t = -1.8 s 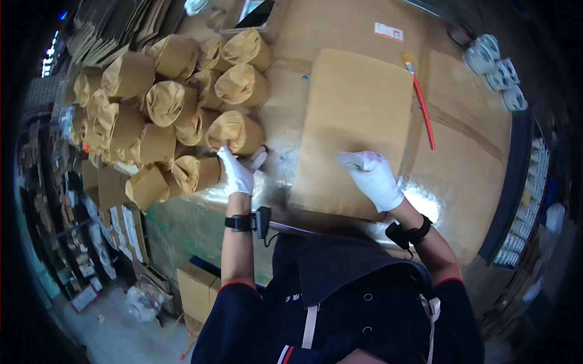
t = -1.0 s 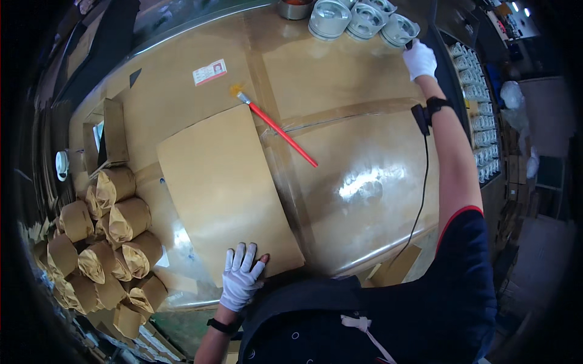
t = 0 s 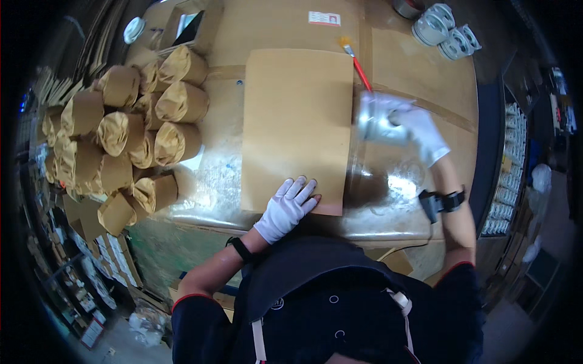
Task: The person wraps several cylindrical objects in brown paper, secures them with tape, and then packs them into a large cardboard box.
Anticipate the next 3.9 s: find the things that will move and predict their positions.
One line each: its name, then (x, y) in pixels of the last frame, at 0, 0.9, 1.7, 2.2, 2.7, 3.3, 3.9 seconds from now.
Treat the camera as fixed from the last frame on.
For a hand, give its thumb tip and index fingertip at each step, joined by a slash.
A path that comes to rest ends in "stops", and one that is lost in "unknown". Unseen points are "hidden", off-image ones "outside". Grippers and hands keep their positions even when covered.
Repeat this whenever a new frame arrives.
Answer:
metal piston: (383, 118) (294, 100) (305, 102) (313, 108) (247, 115) (141, 81) (139, 77)
brown paper sheet: (297, 129) (282, 102) (309, 104) (312, 112) (254, 117) (140, 84) hidden
left hand: (307, 205)/(314, 197) (291, 112)/(297, 91) (281, 107)/(275, 90) (304, 103)/(280, 83) (233, 120)/(229, 104) (125, 82)/(137, 82) (159, 131)/(147, 116)
right hand: (392, 119)/(389, 121) (298, 126)/(306, 86) (312, 123)/(326, 78) (340, 108)/(338, 93) (272, 140)/(257, 127) (414, 96)/(411, 88) (458, 46)/(458, 46)

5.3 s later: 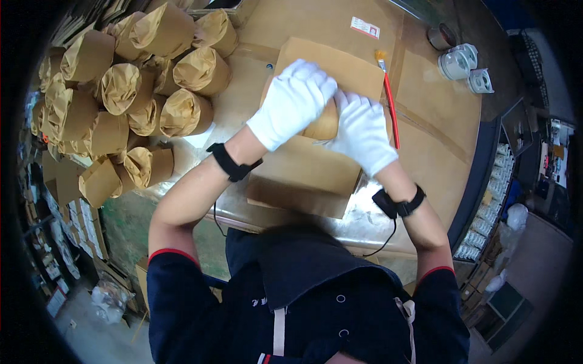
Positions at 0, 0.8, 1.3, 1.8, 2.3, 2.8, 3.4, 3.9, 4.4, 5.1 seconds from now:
metal piston: (321, 116) (340, 87) (346, 90) (308, 90) (180, 154) stops
metal piston: (454, 66) (454, 66) (454, 66) (454, 66) (454, 66) (454, 66) (448, 66) (388, 117) (331, 129) (349, 133)
brown paper sheet: (321, 116) (334, 89) (337, 93) (299, 93) (181, 152) hidden hidden hidden hidden hidden
brown paper sheet: hidden (326, 120) (326, 120) (326, 120) (326, 120) (326, 120) (326, 120) (316, 127) (325, 149) (348, 136)
left hand: (321, 103)/(331, 82) (301, 99)/(300, 74) (331, 81)/(306, 67) (282, 100)/(269, 84) (172, 165)/(190, 161) (284, 210)/(295, 187) (281, 216)/(298, 200) (305, 202)/(315, 191) (313, 132)/(319, 115) (327, 154)/(346, 121)
right hand: (320, 132)/(338, 100) (337, 109)/(366, 70) (361, 110)/(367, 78) (293, 131)/(289, 106) (318, 166)/(307, 162) (449, 116)/(448, 118) (444, 53)/(453, 59) (395, 111)/(386, 108) (348, 124)/(367, 115) (347, 153)/(357, 125)

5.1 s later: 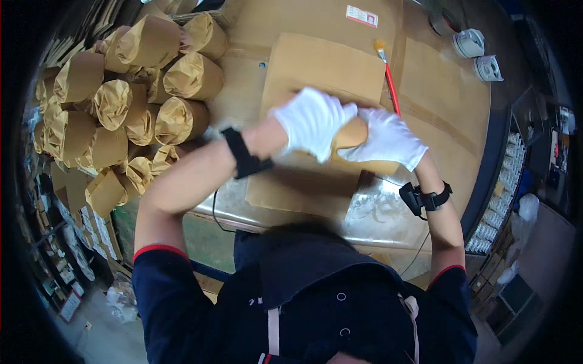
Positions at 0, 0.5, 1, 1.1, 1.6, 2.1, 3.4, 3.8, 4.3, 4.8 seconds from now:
metal piston: (346, 130) (348, 90) (347, 97) (327, 92) (193, 133) (173, 72) stops
metal piston: (468, 44) (468, 44) (468, 44) (468, 44) (468, 44) (468, 44) (463, 47) (463, 58) (421, 187) (410, 204)
metal piston: (487, 68) (487, 68) (487, 68) (487, 68) (487, 68) (487, 68) (480, 68) (475, 81) (448, 175) (441, 192)
brown paper sheet: (346, 133) (346, 90) (345, 98) (325, 93) (196, 131) (173, 72) hidden hidden hidden hidden
left hand: (325, 154)/(344, 118) (325, 75)/(315, 57) (344, 92)/(317, 72) (319, 91)/(294, 75) (171, 141)/(180, 126) (148, 80)/(164, 79) (286, 201)/(298, 192) (297, 211)/(308, 198) (287, 210)/(301, 193) (291, 205)/(297, 195)
right hand: (345, 153)/(356, 121) (346, 112)/(381, 75) (364, 108)/(371, 93) (352, 109)/(354, 95) (344, 133)/(332, 120) (373, 141)/(365, 132) (476, 49)/(483, 44) (472, 64)/(473, 63) (434, 182)/(441, 156) (397, 199)/(419, 205)

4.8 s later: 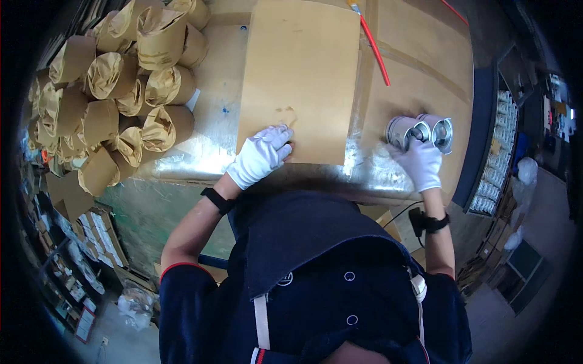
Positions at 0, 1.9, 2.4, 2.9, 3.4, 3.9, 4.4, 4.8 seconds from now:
metal piston: (407, 134) (406, 132) (404, 125) (321, 110) (305, 49) (321, 41) (321, 45) (303, 44)
brown paper sheet: (299, 77) (298, 80) (299, 79) (307, 140) (291, 56) (305, 48) (309, 53) (292, 52)
left hand: (285, 158)/(291, 146) (315, 157)/(318, 145) (304, 151)/(311, 141) (299, 126)/(306, 114) (298, 73)/(316, 35) (297, 55)/(294, 25) (312, 36)/(296, 32) (295, 48)/(266, 36)
right hand: (393, 145)/(417, 150) (390, 134)/(408, 145) (396, 128)/(397, 129) (317, 104)/(319, 109) (310, 77)/(319, 42) (324, 64)/(348, 28) (339, 65)/(349, 31) (318, 74)/(324, 50)

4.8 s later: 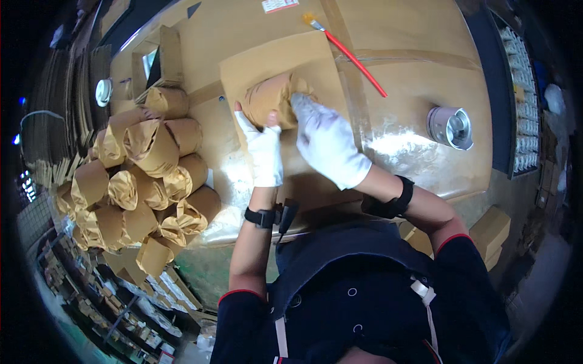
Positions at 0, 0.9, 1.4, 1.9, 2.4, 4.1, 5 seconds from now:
metal piston: (276, 101) (162, 190) (161, 195) stops
metal piston: (451, 127) (451, 127) (446, 122) (337, 151) (291, 126) (275, 98) (163, 232)
brown paper sheet: (276, 101) (162, 190) hidden hidden hidden hidden hidden
brown paper sheet: hidden (288, 129) (288, 129) (288, 133) (295, 131) (274, 98) (160, 239)
left hand: (270, 109)/(242, 102) (151, 210)/(149, 209) (318, 206)/(329, 183) (307, 205)/(312, 194) (275, 115)/(272, 98) (265, 104)/(245, 102) (153, 255)/(157, 235)
right hand: (303, 127)/(298, 100) (357, 142)/(348, 137) (439, 134)/(456, 134) (340, 142)/(336, 143) (292, 127)/(304, 99) (302, 107)/(300, 89) (329, 141)/(321, 139)

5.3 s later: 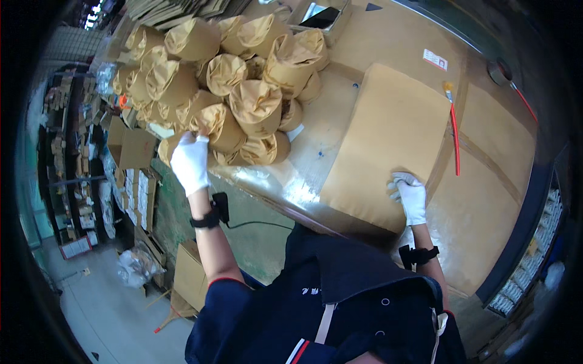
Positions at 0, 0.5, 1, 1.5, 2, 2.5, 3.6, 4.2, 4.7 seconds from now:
small cardboard box with phone: (321, 18) (321, 18) (346, 20) (395, 137) (392, 150) (392, 150) (392, 150) hidden hidden
left hand: (203, 132)/(196, 139) (360, 52)/(348, 29) (349, 36)/(344, 32) (398, 187)/(397, 180) (320, 247)/(318, 240) (259, 253)/(256, 245) (177, 225)/(178, 224) (121, 136)/(121, 132) (117, 107)/(118, 105)
right hand: (399, 180)/(393, 174) (392, 188)/(390, 180) (387, 192)/(385, 183) (411, 201)/(408, 192) (387, 211)/(380, 211) (273, 236)/(272, 231) (138, 186)/(145, 183) (127, 111)/(128, 105) (138, 109)/(140, 101)

